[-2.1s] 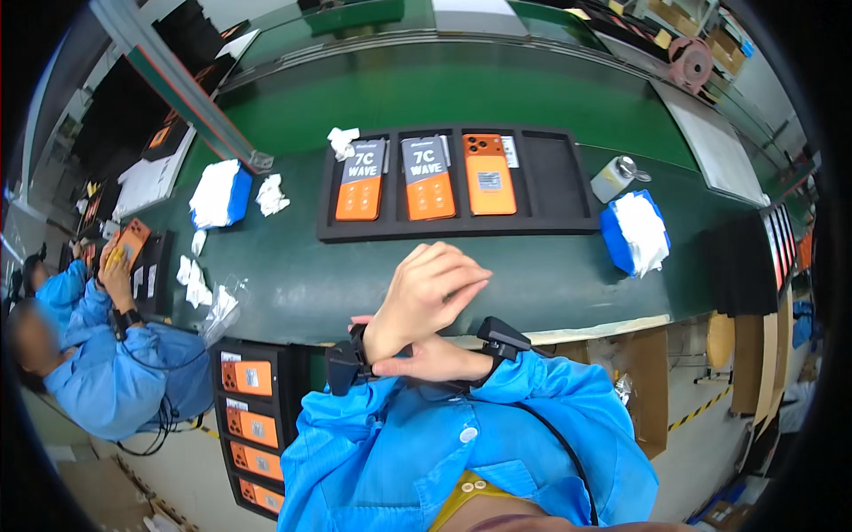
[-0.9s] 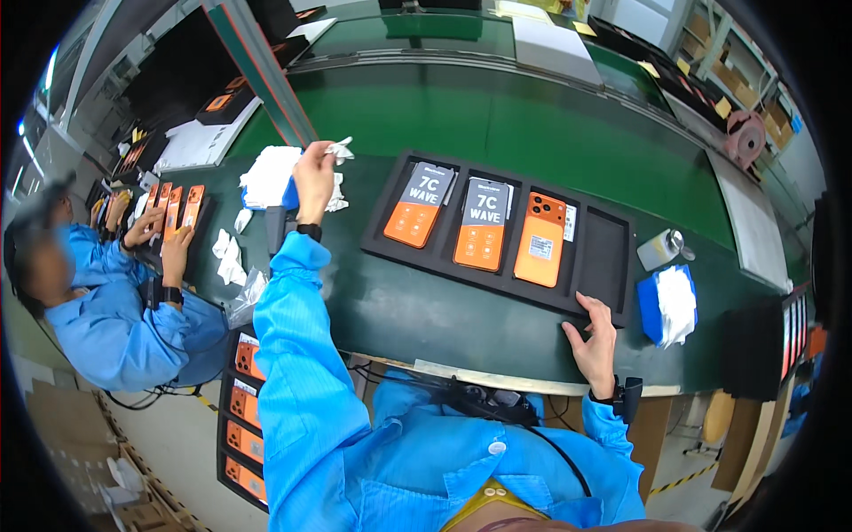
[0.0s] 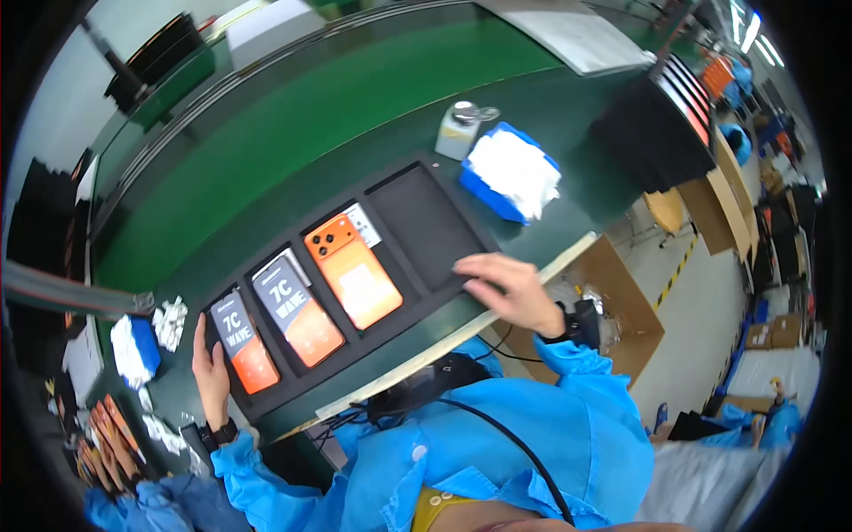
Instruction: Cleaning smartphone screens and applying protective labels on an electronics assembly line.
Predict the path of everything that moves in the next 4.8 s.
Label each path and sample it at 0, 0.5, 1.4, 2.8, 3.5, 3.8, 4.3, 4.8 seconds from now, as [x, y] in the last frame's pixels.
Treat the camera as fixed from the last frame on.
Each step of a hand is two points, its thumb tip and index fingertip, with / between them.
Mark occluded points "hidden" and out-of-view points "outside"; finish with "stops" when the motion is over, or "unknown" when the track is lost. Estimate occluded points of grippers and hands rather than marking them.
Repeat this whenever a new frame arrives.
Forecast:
orange smartphone: [244, 342] [244, 342] [244, 342] [237, 350] [233, 348] [209, 323] [216, 326] [216, 326]
orange smartphone: [297, 310] [297, 310] [295, 319] [272, 293] stops
orange smartphone: [353, 271] [353, 271] [351, 284] [349, 283] [341, 237] [322, 243] [328, 247] [328, 247]
left hand: [217, 347]/[202, 316] [268, 376]/[252, 350] [312, 349]/[279, 331] [264, 362]/[235, 352] [256, 363]/[215, 365] [225, 339]/[185, 340] [361, 301]/[346, 268] [350, 266]/[345, 237]
right hand: [471, 287]/[464, 269] [396, 279]/[385, 260] [382, 306]/[371, 266] [378, 298]/[378, 249] [339, 287]/[328, 255] [344, 283]/[340, 266] [512, 171]/[513, 163] [525, 161]/[521, 155]

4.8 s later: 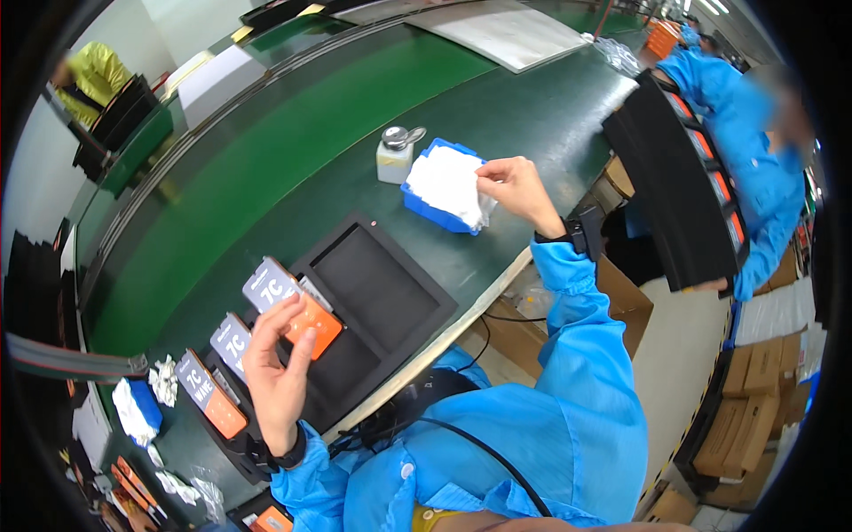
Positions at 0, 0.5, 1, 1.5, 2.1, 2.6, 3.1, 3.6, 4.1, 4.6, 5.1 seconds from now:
white cleaning cloth: [477, 193] [487, 174] [431, 207] [351, 344] [354, 337] [326, 347] [336, 342] [378, 373] [465, 216] [361, 172] [444, 163]
blue pack of white wipes: [446, 186] [446, 186] [446, 186] [446, 186] [446, 186] [446, 186] [446, 186] [446, 186] [460, 173] [477, 153] [477, 153]
solvent pump bottle: [394, 156] [394, 156] [394, 156] [394, 156] [394, 156] [394, 156] [394, 156] [394, 156] [394, 156] [394, 156] [418, 154]
left hand: [309, 335]/[300, 307] [195, 412]/[195, 390] [220, 414]/[231, 377] [294, 350]/[299, 347] [334, 352]/[340, 342] [305, 354]/[308, 335] [327, 363]/[316, 336] [354, 365]/[352, 348] [382, 377]/[375, 360] [388, 381]/[378, 362] [388, 381]/[379, 360]
right hand: [479, 181]/[476, 174] [494, 159]/[488, 158] [452, 182]/[439, 183] [344, 305]/[335, 324] [354, 319]/[335, 311] [344, 297]/[320, 284] [346, 331]/[325, 315] [373, 376]/[370, 369] [460, 203]/[463, 196] [366, 173]/[362, 161] [444, 163]/[441, 150]

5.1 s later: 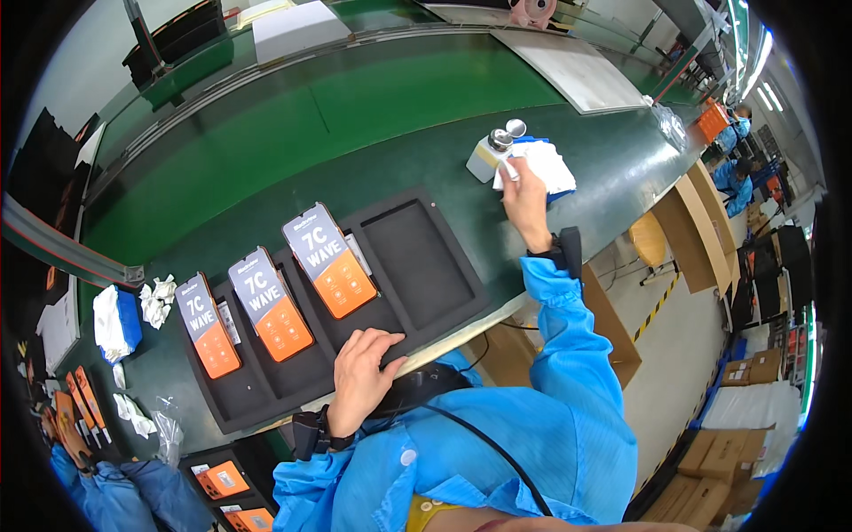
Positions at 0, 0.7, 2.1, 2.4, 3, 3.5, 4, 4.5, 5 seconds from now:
white cleaning cloth: [506, 172] [507, 134] [406, 335] [464, 205] [504, 139] [512, 134] [510, 134] [439, 182] [402, 214]
left hand: [401, 360]/[399, 337] [391, 362]/[389, 345] [390, 329]/[386, 316] [339, 319]/[328, 309] [347, 301]/[304, 284] [336, 289]/[323, 279] [347, 299]/[335, 299] [349, 298]/[302, 278] [392, 365]/[377, 314]
right hand: [506, 172]/[508, 159] [510, 155]/[500, 136] [402, 330]/[399, 331] [470, 203]/[465, 193] [507, 156]/[498, 136] [518, 153]/[505, 132] [518, 153]/[504, 132] [460, 195]/[444, 174] [417, 232]/[407, 208]

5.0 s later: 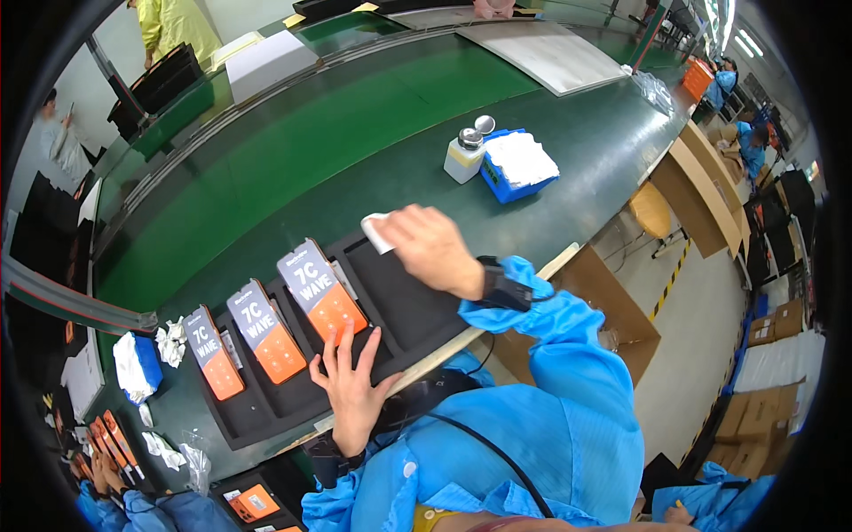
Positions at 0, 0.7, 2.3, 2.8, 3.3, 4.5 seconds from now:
white cleaning cloth: [377, 231] [465, 230] stops
left hand: [395, 377]/[371, 330] [441, 325]/[436, 269] unknown
right hand: [397, 245]/[383, 224] [532, 206]/[538, 193] unknown

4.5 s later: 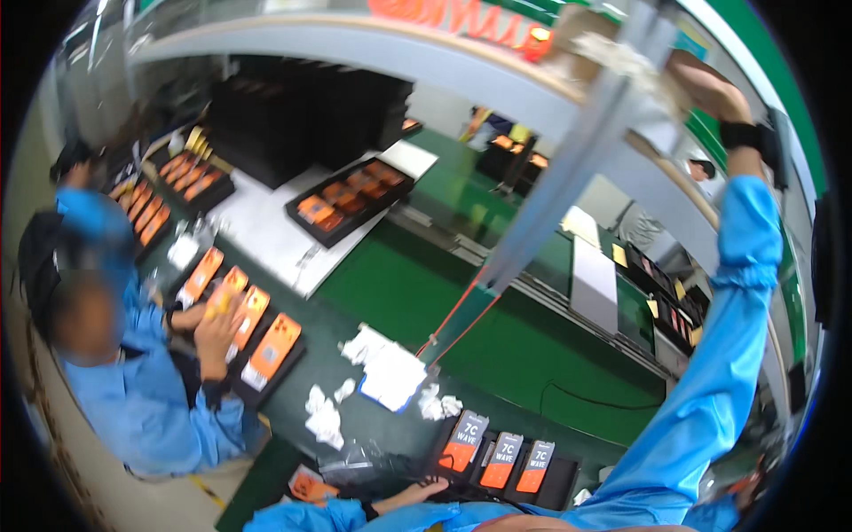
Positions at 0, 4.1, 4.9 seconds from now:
bunch of yellow finger cots: hidden [664, 517] [570, 499]
left hand: [440, 488]/[445, 487] outside outside
right hand: [661, 62]/[647, 65] [669, 521]/[678, 506] [571, 494]/[570, 486]

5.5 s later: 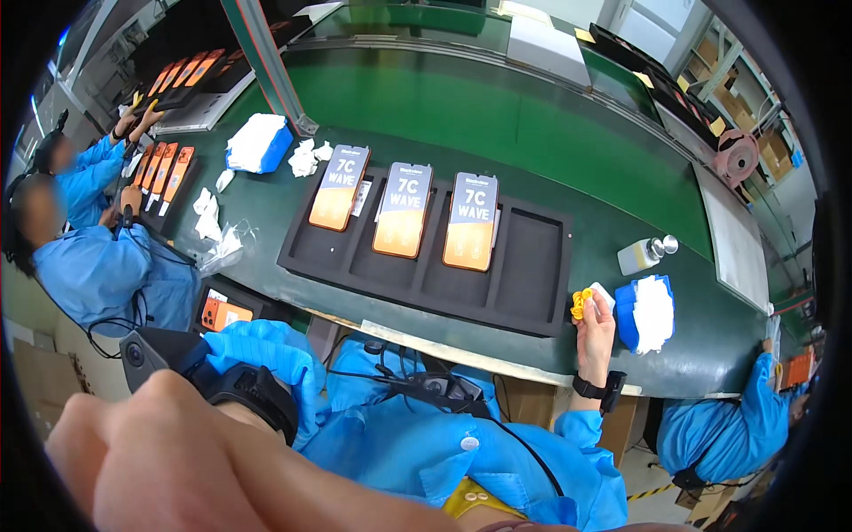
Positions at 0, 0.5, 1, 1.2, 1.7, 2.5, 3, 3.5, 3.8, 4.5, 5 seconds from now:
bunch of yellow finger cots: [580, 305] [579, 295] [579, 289] stops
yellow finger cot: hidden hidden [590, 309] [590, 309] [601, 349] [584, 329] [584, 329] [584, 329] [584, 329] [584, 329] [552, 313]
left hand: outside outside [212, 530]/outside [375, 365]/[390, 356] [450, 395]/[468, 379] [334, 408]/[333, 393] [351, 405]/[351, 397] [375, 405]/[365, 394] [386, 414]/[386, 403] [364, 411]/[380, 403] [497, 325]/[509, 330]
right hand: [589, 300]/[585, 289] [584, 292]/[585, 282] [577, 291]/[583, 283] [579, 297]/[586, 286] [565, 355]/[573, 345] [582, 351]/[593, 339] [555, 369]/[559, 362] [482, 458]/[486, 448] [481, 456]/[478, 447] [589, 346]/[593, 337] [552, 324]/[560, 320]

